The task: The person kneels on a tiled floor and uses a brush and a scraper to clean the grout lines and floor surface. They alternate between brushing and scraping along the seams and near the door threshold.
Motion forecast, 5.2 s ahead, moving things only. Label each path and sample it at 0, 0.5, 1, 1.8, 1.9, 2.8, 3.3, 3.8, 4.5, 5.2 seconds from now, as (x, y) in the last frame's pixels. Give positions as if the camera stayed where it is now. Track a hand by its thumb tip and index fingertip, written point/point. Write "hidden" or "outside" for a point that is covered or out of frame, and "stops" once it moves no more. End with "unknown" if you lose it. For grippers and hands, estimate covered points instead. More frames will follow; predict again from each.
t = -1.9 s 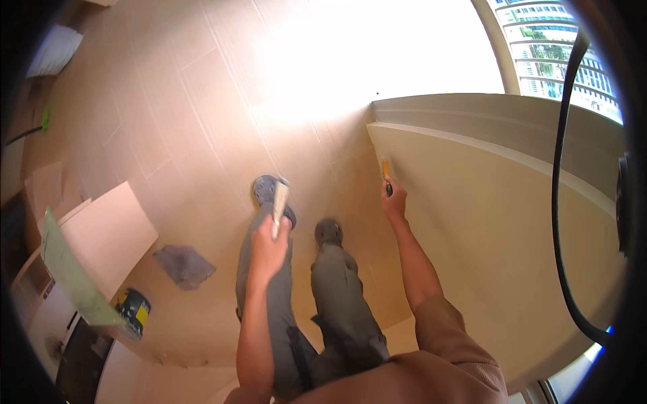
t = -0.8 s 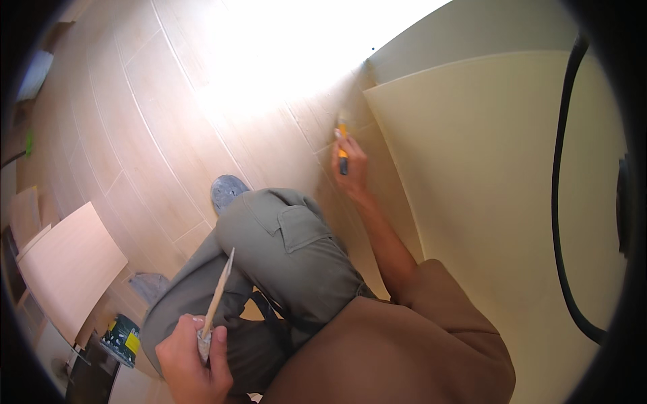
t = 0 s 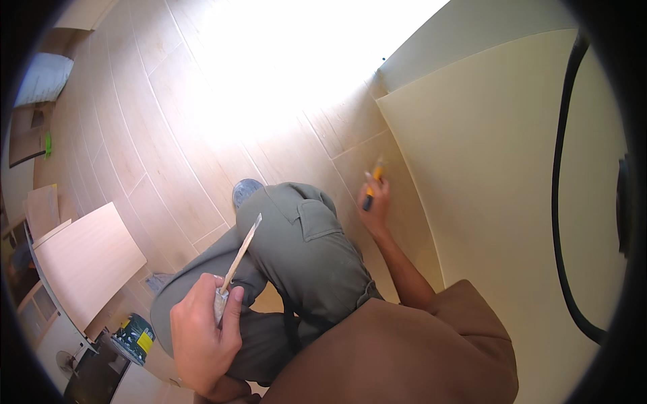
wide paintbrush with yellow and black handle: (377, 173) (377, 173) (360, 160) (348, 198) (350, 191) (348, 168) (337, 162) (326, 150) (314, 125) (299, 90)
paint-coated metal scraper: (233, 269) (237, 274) (236, 273) (236, 276) (236, 277) (238, 278) (237, 279) (240, 282) stops
left hand: (239, 291)/(223, 289) (240, 299)/(225, 295) (238, 295)/(222, 292) (236, 300)/(221, 296) (235, 299)/(220, 296) (232, 303)/(217, 300) (233, 305)/(218, 299) (234, 308)/(218, 300) (236, 309)/(219, 302) (240, 309)/(223, 305)
right hand: (369, 184)/(373, 171) (368, 171)/(368, 161) (363, 160)/(361, 153) (362, 198)/(352, 194) (363, 196)/(353, 192) (367, 175)/(360, 179) (355, 167)/(348, 170) (343, 157)/(339, 158) (326, 130)/(323, 130) (306, 92)/(305, 94)

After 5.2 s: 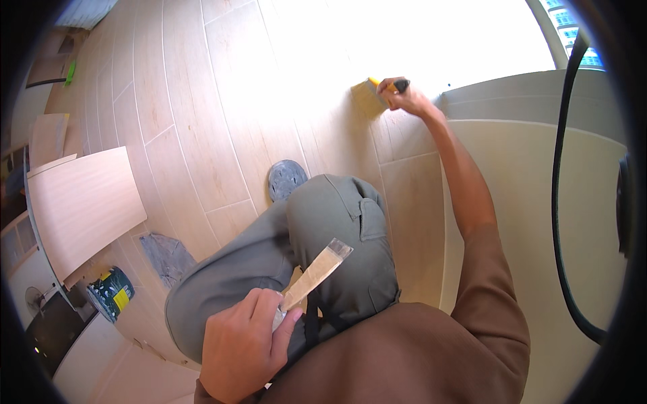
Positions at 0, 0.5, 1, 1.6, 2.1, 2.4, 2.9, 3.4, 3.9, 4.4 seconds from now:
wide paintbrush with yellow and black handle: (375, 89) (364, 89) (408, 217) stops
paint-coated metal scraper: (306, 282) (306, 283) (292, 251) (377, 208) (375, 153) (373, 149) (369, 143) (369, 146) (368, 142) (368, 136)
left hand: (295, 312)/(278, 305) (290, 315)/(273, 307) (274, 296)/(260, 241) (371, 276)/(340, 182) (309, 321)/(309, 265) (325, 342)/(329, 288) (312, 330)/(309, 275) (315, 321)/(311, 266) (322, 323)/(321, 269) (316, 320)/(311, 268)
right hand: (382, 93)/(378, 94) (366, 91)/(364, 93) (409, 239)/(404, 231) (359, 245)/(350, 192) (373, 158)/(380, 143) (371, 151)/(377, 138) (370, 152)/(375, 138) (370, 150)/(374, 140) (371, 148)/(373, 137) (369, 141)/(371, 137)

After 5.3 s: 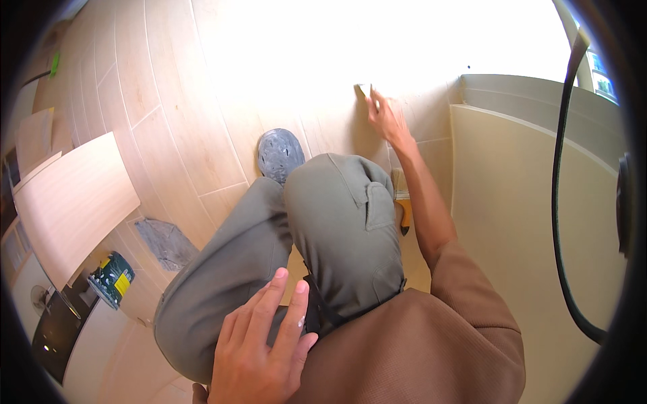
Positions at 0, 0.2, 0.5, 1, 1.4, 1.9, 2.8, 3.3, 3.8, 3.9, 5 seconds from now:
wide paintbrush with yellow and black handle: (403, 202) (403, 202) (403, 202) (403, 202) (403, 202) (403, 202) (403, 202) (416, 197) (406, 159) (390, 133) (352, 53)
paint-coated metal scraper: (366, 93) (366, 90) (364, 83) (358, 65) (358, 65) (354, 44) (350, 143) (350, 136) stops
left hand: (312, 333)/(306, 284) (312, 332)/(306, 284) (309, 333)/(303, 284) (299, 332)/(292, 283) (299, 331)/(293, 279) unknown
right hand: (368, 97)/(371, 93) (365, 90)/(369, 87) (362, 86)/(369, 83) (360, 74)/(363, 68) (356, 67)/(364, 62) (357, 60)/(364, 50) (362, 160)/(364, 138) (412, 223)/(428, 210) (404, 170)/(402, 156) (389, 143)/(385, 128) (356, 51)/(352, 47)

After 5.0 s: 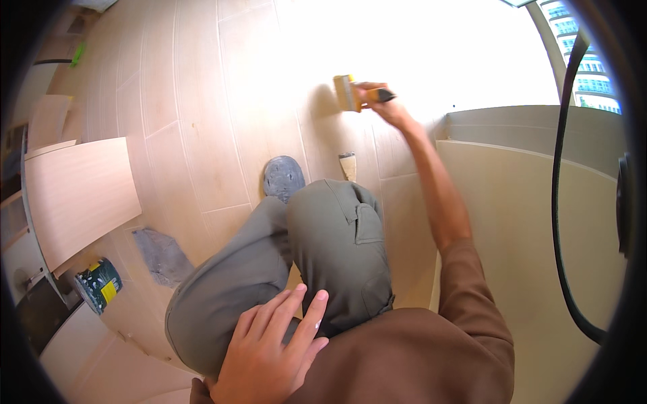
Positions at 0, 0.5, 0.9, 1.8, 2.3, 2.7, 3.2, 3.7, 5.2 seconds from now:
wide paintbrush with yellow and black handle: (355, 94) (378, 58) (370, 89) (372, 108) (380, 149) (379, 98) (383, 104) (340, 133) (414, 86)
left hand: (320, 339)/(325, 291) (309, 339)/(310, 290) (305, 340)/(304, 290) (296, 336)/(292, 288) (291, 328)/(289, 280) (299, 329)/(302, 281) (305, 332)/(306, 283) (311, 330)/(317, 283) (296, 323)/(297, 272)
right hand: (358, 92)/(355, 89) (378, 59)/(377, 54) (369, 77)/(371, 85) (377, 104)/(378, 99) (386, 152)/(381, 144) (378, 99)/(374, 95) (379, 109)/(376, 103) (348, 127)/(345, 118) (421, 106)/(413, 92)

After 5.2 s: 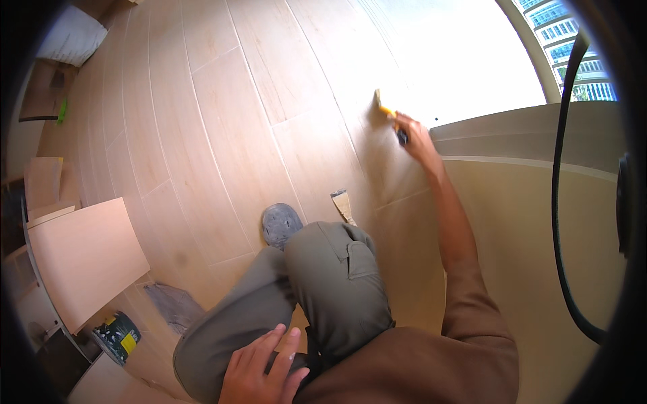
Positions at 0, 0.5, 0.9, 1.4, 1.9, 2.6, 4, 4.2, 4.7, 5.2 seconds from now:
wide paintbrush with yellow and black handle: (387, 113) (362, 56) (395, 124) (424, 147) (409, 181) (377, 121) (394, 171) (380, 169) (188, 251) (200, 241)
left hand: (303, 368)/(294, 329) (320, 373)/(314, 337) (314, 375)/(311, 339) (304, 364)/(295, 329) (314, 364)/(310, 329) (317, 367)/(314, 336) (320, 361)/(308, 327) (335, 345)/(320, 306) (229, 301)/(183, 269) (224, 249)/(218, 234)
right hand: (399, 128)/(389, 116) (374, 68)/(369, 64) (411, 142)/(405, 134) (414, 169)/(414, 160) (392, 199)/(398, 190) (385, 147)/(376, 139) (404, 173)/(411, 176) (401, 165)/(400, 166) (258, 206)/(245, 196) (331, 179)/(331, 170)

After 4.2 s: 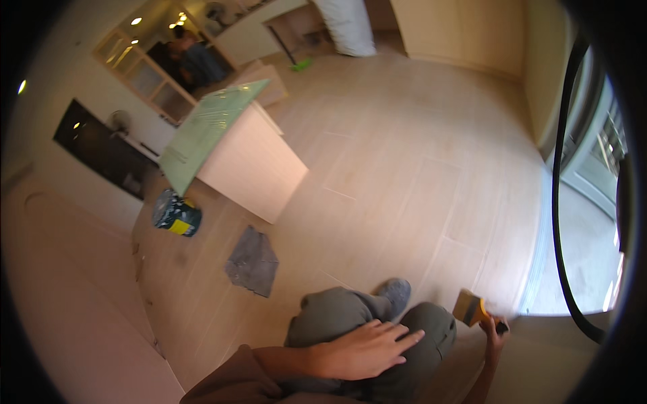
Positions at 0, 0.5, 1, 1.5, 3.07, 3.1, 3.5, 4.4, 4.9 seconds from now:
wide paintbrush with yellow and black handle: (478, 311) (396, 244) (401, 246) (406, 273) (455, 240) (455, 236) (447, 218) (456, 223) (448, 220)
paint-coated metal scraper: hidden hidden hidden (440, 317) (495, 268) (496, 267) (487, 260) (481, 254) (482, 252)
left hand: (401, 360)/(420, 331) (391, 284)/(417, 245) (409, 261)/(412, 253) (397, 296)/(407, 293) (458, 264)/(458, 265) (455, 262)/(456, 263) (449, 244)/(451, 240) (463, 245)/(462, 243) (455, 243)/(454, 238)
right hand: (491, 317)/(490, 318) (440, 260)/(435, 251) (450, 293)/(453, 289) (433, 321)/(435, 324) (487, 275)/(492, 267) (487, 274)/(493, 265) (481, 268)/(488, 260) (478, 257)/(482, 252) (479, 261)/(485, 254)

